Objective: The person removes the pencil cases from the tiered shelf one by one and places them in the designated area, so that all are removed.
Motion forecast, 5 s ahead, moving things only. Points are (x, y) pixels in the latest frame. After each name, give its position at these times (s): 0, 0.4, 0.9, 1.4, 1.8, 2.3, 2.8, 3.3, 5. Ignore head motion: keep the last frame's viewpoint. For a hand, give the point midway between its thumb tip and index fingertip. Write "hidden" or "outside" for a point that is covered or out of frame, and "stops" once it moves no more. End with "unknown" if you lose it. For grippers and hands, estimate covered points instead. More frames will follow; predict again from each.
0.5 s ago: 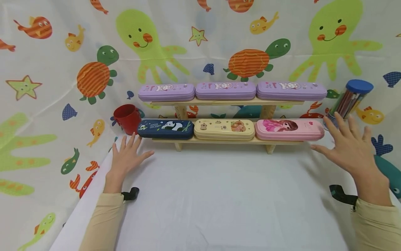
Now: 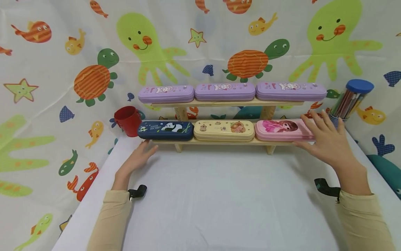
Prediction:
pink pencil case with girl picture: (289, 130) (289, 130) (289, 130) (289, 128) (291, 130) (295, 134) (301, 137) (314, 142) (380, 173)
left hand: (149, 142) (151, 141) (155, 139) stops
right hand: (296, 129) (281, 130) (270, 129) (266, 132) (272, 132) (276, 134) (284, 134) (301, 138) (367, 158)

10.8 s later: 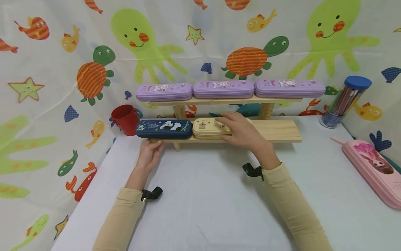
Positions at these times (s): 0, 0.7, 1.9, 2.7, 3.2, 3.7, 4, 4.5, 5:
cream pencil case with cartoon animals: (223, 128) (223, 128) (228, 132) (238, 136) (251, 137) (261, 139) (270, 140) (283, 142) (298, 144)
right hand: (214, 129) (214, 131) (220, 135) (232, 137) (243, 138) (254, 139) (263, 139) (277, 139) (290, 138)

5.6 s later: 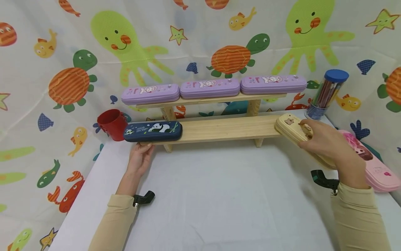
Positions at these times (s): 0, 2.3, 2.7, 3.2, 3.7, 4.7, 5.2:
cream pencil case with cartoon animals: (306, 141) (339, 164) stops
right hand: (296, 133) (328, 155) (314, 145) (294, 140) (280, 133) (238, 133) (217, 135)

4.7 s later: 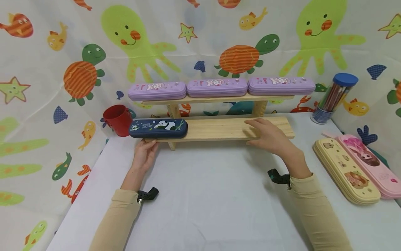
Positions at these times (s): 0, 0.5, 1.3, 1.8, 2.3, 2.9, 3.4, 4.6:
navy panda pencil case: (159, 128) (159, 128) (159, 128) (159, 128) (159, 127) (160, 128) (162, 129) (180, 129)
right hand: (244, 133) (223, 135) (198, 136) (183, 135) (174, 134) (175, 137) (174, 137) (192, 133)

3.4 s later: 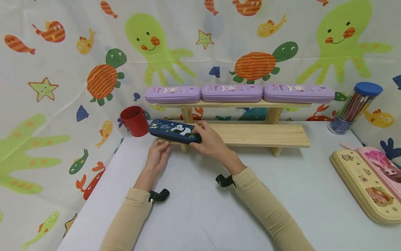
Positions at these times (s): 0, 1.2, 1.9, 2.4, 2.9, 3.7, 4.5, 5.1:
navy panda pencil case: (175, 131) (192, 133) (194, 133) (198, 135) (211, 135) (231, 137) (255, 140) (270, 141)
right hand: (187, 140) (204, 137) (198, 136) (197, 137) (211, 137) (234, 137) (258, 140) (275, 143)

